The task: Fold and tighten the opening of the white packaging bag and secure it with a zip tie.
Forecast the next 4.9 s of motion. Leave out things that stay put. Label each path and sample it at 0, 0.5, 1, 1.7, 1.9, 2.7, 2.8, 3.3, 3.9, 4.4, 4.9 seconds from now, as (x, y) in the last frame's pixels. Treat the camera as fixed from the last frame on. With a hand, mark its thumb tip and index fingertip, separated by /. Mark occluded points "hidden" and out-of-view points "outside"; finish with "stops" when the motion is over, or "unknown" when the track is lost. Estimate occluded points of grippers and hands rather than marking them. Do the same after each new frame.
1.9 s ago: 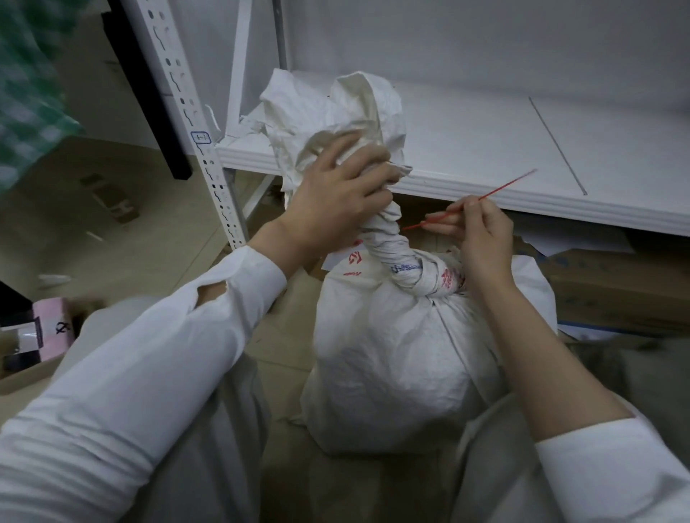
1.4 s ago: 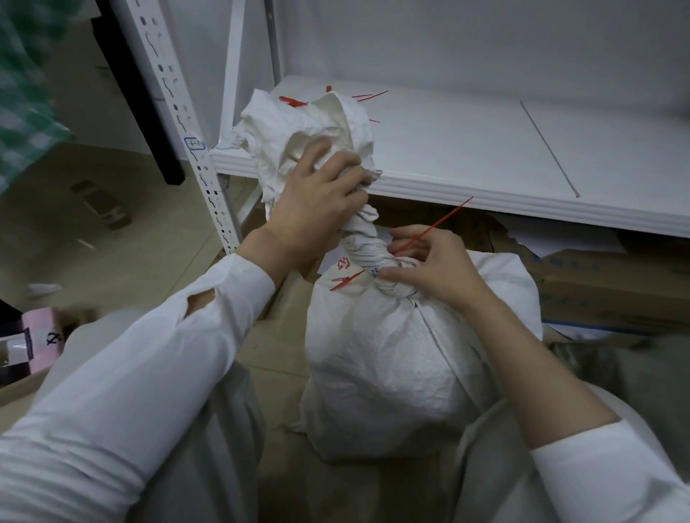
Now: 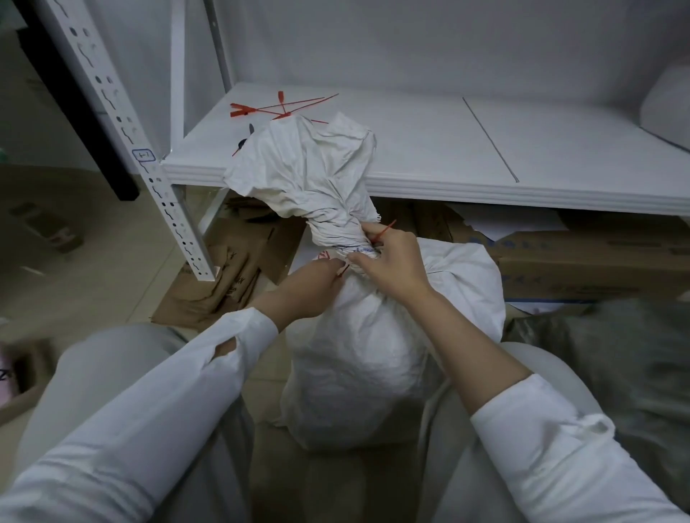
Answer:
white woven sack: (367, 313) (364, 314) (367, 322) (365, 319) (369, 320) (363, 328) (363, 325) (376, 318) (373, 317) (374, 314) (375, 320)
red zip tie: (377, 238) (337, 278) (359, 289) (345, 286) (353, 283) (376, 300) (377, 300) (384, 283) (377, 255) (360, 249) (361, 249)
left hand: (340, 274)/(344, 268) (333, 278)/(335, 279) (353, 297)/(359, 287) (336, 282)/(344, 271) (338, 288)/(351, 269) (367, 289)/(376, 288) (370, 285)/(375, 286) (384, 282)/(376, 288) (370, 266)/(364, 276) (357, 249)/(356, 264) (359, 246)/(363, 261)
right hand: (349, 255)/(349, 234) (348, 254)/(350, 233) (349, 252)/(353, 235) (348, 252)/(348, 235) (352, 253)/(355, 230) (351, 253)/(355, 228) (351, 251)/(351, 233) (369, 245)/(371, 248) (374, 228)/(375, 242) (372, 226)/(372, 248) (362, 232)/(372, 256)

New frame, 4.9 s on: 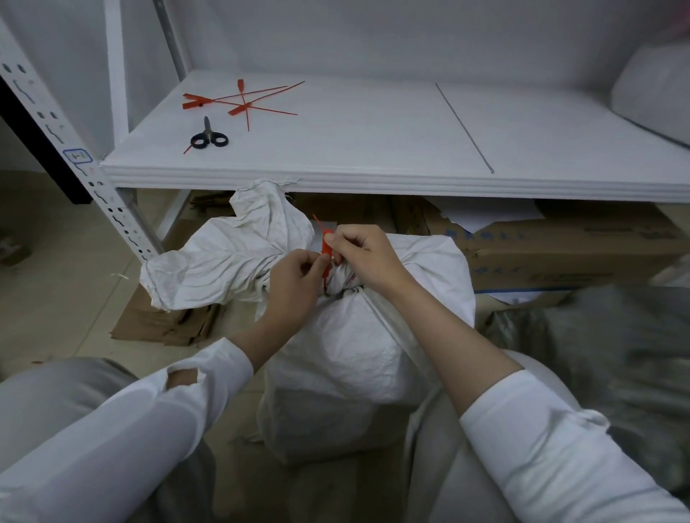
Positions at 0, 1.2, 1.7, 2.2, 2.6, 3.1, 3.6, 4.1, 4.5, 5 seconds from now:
red zip tie: (327, 254) (323, 267) stops
left hand: (325, 251)/(331, 268) (318, 255)/(323, 276) (319, 253)/(326, 274) (318, 254)/(325, 274) (317, 253)/(324, 274) (318, 254)/(323, 274) (317, 258)/(322, 277) (316, 259)/(319, 280) (318, 257)/(325, 275) (316, 258)/(325, 277)
right hand: (327, 236)/(339, 262) (333, 260)/(346, 275) (333, 260)/(352, 275) (327, 262)/(348, 277) (329, 259)/(348, 277) (326, 262)/(346, 277) (323, 263)/(342, 278) stops

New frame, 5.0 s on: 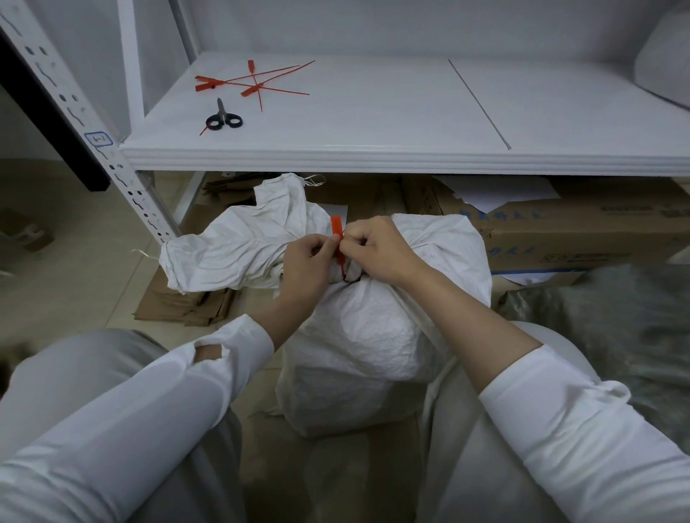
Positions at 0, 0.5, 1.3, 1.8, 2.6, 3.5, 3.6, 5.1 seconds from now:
left hand: (334, 235)/(344, 253) (327, 229)/(337, 246) (327, 231)/(333, 236) (329, 232)/(335, 236) (332, 238)/(334, 238) (337, 238)/(337, 234) stops
right hand: (342, 241)/(358, 256) (340, 225)/(345, 244) (348, 247)/(360, 254) (345, 247)/(357, 255) (345, 246)/(356, 253) (349, 242)/(360, 251) (349, 242)/(360, 251) (346, 236)/(355, 246)

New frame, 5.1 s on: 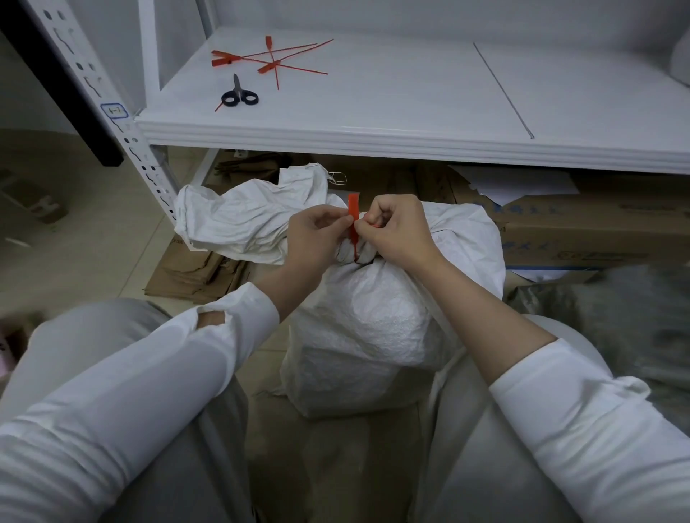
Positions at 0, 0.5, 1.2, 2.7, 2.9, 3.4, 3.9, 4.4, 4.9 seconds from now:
left hand: (349, 219)/(352, 214) (347, 219)/(352, 216) (350, 221)/(353, 215) (343, 230)/(339, 216) (342, 224)/(333, 213) (345, 224)/(334, 211) (346, 223)/(336, 214) (345, 222)/(336, 213) (345, 222)/(344, 208)

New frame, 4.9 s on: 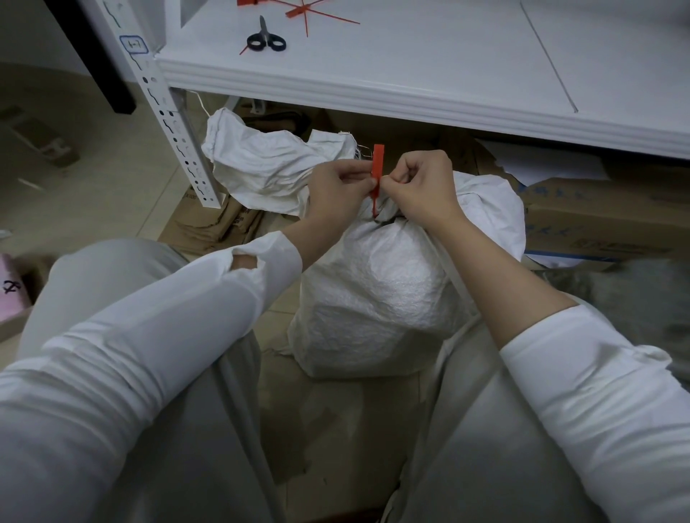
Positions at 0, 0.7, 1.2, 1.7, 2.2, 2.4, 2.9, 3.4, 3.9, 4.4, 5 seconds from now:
right hand: (386, 181)/(393, 191) (382, 173)/(385, 178) (381, 172)/(382, 177) (380, 171)/(380, 175) (385, 174)/(382, 180) (385, 175)/(383, 182) (381, 179)/(383, 189) (382, 181)/(384, 190) (372, 175)/(378, 183) (380, 177)/(383, 185) (382, 176)/(383, 180)

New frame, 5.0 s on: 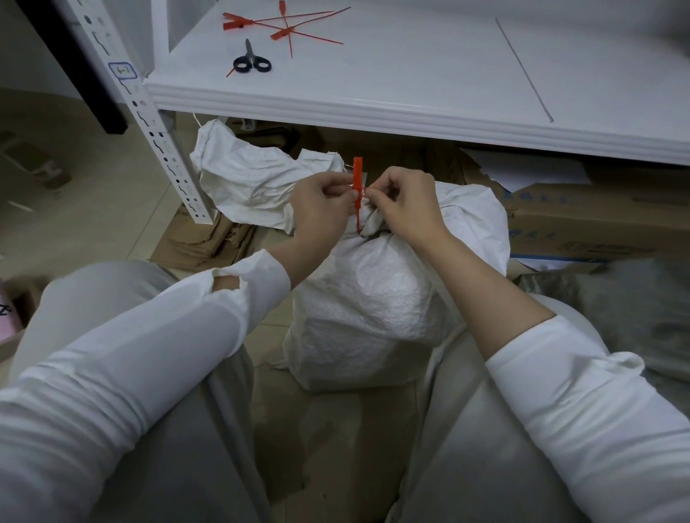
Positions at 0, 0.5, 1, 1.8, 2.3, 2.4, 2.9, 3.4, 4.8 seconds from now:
red zip tie: (358, 194) (364, 194) (369, 203) (381, 192) (380, 195) (380, 195) (384, 187) (390, 201) (385, 201)
left hand: (354, 194)/(358, 181) (363, 190)/(372, 179) (364, 195)/(361, 200) (372, 200)/(368, 223) (372, 210)/(357, 236) (371, 210)/(359, 236) (374, 200)/(362, 226) (383, 215)/(378, 200) (379, 216)/(367, 207)
right hand: (366, 189)/(368, 193) (369, 192)/(371, 197) (364, 185)/(379, 204) (381, 190)/(381, 201) (374, 197)/(382, 206) (377, 195)/(377, 200) (378, 189)/(380, 195) (393, 193)/(393, 194) (387, 192)/(389, 202)

